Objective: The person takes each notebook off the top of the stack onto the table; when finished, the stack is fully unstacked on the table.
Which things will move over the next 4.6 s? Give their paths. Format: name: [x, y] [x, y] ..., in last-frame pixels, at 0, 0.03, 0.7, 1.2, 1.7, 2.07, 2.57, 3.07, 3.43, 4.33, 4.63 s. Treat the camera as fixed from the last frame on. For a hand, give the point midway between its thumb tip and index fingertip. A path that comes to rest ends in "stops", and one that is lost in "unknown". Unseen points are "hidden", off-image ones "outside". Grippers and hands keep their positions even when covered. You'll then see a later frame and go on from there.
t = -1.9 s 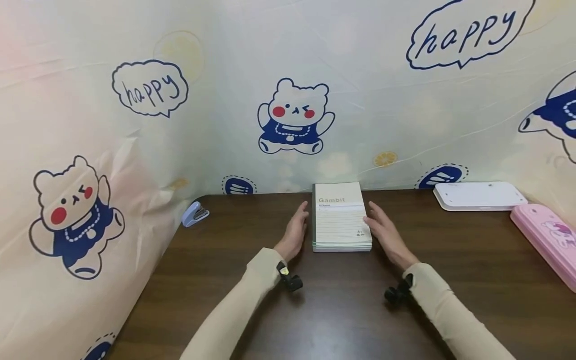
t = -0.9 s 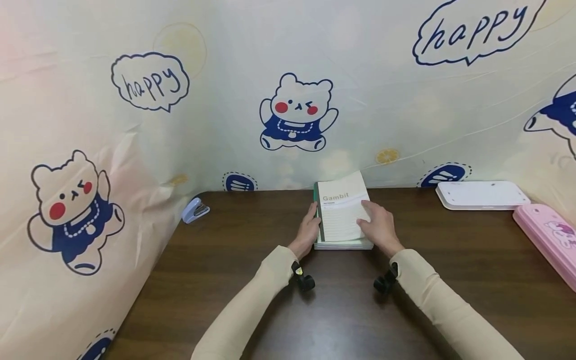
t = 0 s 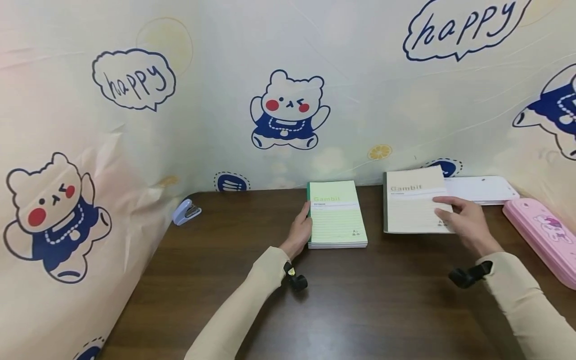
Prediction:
beige Gambit notebook: [417, 207] [419, 207] [412, 212] [407, 215] stops
green Gambit notebook: [336, 212] [336, 212] [336, 212] [336, 212] [335, 209] [336, 207] [274, 200] [279, 217] stops
left hand: [300, 207] [300, 207] [301, 207] [302, 207] [306, 203] [312, 204] [247, 202] [255, 220] [256, 221] [311, 215] [309, 211]

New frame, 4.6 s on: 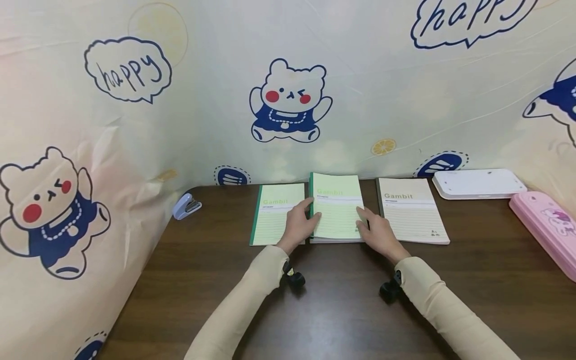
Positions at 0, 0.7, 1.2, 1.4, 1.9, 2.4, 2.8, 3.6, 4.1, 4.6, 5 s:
green Gambit notebook: [336, 205] [335, 200] [244, 197] [218, 205] [224, 215] stops
beige Gambit notebook: hidden [322, 217] [322, 217] [322, 217] [322, 217] [322, 217] [322, 217] [331, 208] [337, 204] [303, 208] [221, 264]
left hand: [310, 206] [308, 200] [216, 198] [190, 206] [196, 219] [202, 218] [264, 200] [312, 208] [317, 203] [275, 210] [193, 263]

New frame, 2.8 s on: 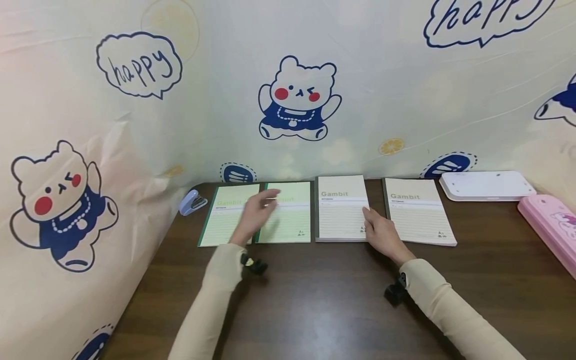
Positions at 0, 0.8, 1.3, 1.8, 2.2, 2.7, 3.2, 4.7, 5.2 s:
beige Gambit notebook: [342, 206] [342, 206] [345, 203] [310, 206] [228, 260] [213, 293] stops
left hand: [271, 198] [319, 207] [324, 202] [282, 208] [199, 260] [181, 298] [184, 301] [321, 206] [323, 204]

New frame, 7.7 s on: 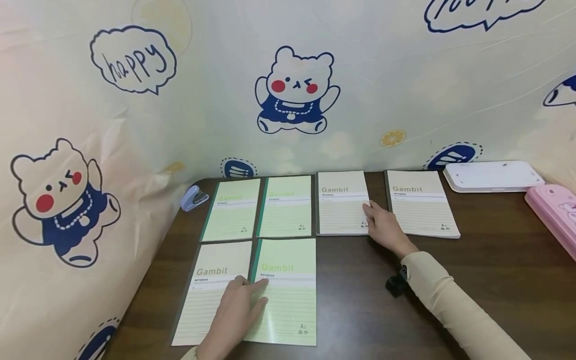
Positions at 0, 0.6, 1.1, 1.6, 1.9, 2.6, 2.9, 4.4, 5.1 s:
beige Gambit notebook: [344, 202] [344, 202] [344, 202] [344, 202] [344, 202] [345, 203] [350, 203] [361, 287] [360, 287]
left hand: [259, 292] [270, 273] [317, 198] [318, 199] [318, 198] [312, 195] [308, 196] [311, 201] [312, 201]
right hand: [358, 210] [359, 210] [359, 211] [358, 212] [355, 210] [354, 207] [358, 201] [369, 294] [353, 207]

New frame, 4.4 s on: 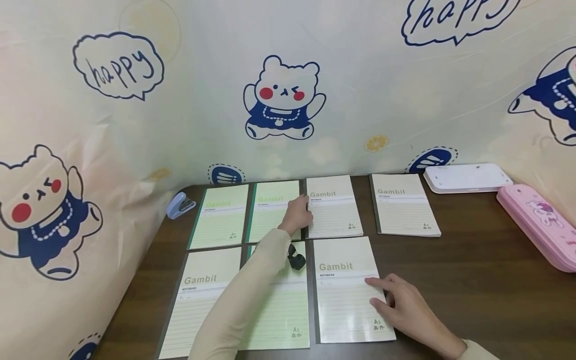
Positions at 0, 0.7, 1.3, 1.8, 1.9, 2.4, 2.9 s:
beige Gambit notebook: [332, 206] [332, 206] [335, 203] [335, 201] [335, 202] [348, 192] hidden
right hand: [359, 294] [340, 209] [336, 210] [340, 204] [340, 203] [357, 196] unknown

